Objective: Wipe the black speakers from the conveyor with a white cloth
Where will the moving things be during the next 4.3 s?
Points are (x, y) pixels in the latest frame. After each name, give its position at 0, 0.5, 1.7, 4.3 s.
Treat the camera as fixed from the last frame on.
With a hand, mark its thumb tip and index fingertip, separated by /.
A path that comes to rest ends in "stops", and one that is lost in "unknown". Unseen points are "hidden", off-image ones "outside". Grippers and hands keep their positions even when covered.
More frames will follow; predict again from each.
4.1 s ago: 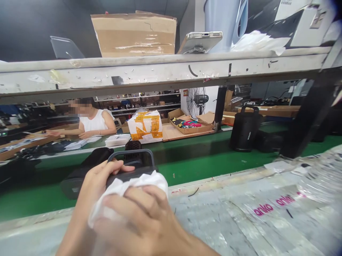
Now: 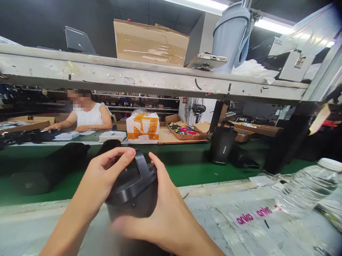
black speaker with handle: (134, 203) (177, 201) (117, 186) (136, 198)
left hand: (138, 150)/(137, 153) (174, 174)/(164, 150) (112, 157)/(106, 153) (122, 187)/(125, 154)
right hand: (114, 233)/(149, 156) (199, 146)/(179, 143) outside/(139, 157) (139, 212)/(157, 148)

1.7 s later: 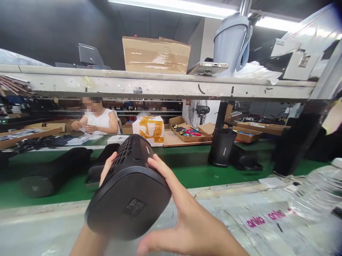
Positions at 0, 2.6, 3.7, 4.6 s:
black speaker with handle: (131, 186) (146, 198) (148, 187) (147, 183)
left hand: (124, 161)/(118, 156) (135, 188)/(135, 158) (145, 168)/(147, 165) (147, 174)/(144, 155)
right hand: outside/(150, 159) (153, 210)/(165, 151) (147, 192)/(166, 161) (153, 194)/(166, 151)

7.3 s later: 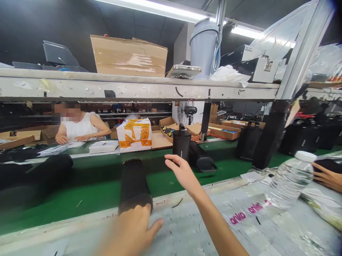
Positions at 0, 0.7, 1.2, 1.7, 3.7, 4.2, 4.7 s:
black speaker with handle: (135, 186) (77, 188) stops
black speaker with handle: (181, 144) (181, 144) (165, 153) (132, 171) hidden outside outside
left hand: (156, 216)/(150, 216) (119, 215)/(121, 201) (117, 224)/(120, 211) (116, 225)/(118, 215) unknown
right hand: (166, 160)/(163, 157) (178, 152)/(180, 149) unknown

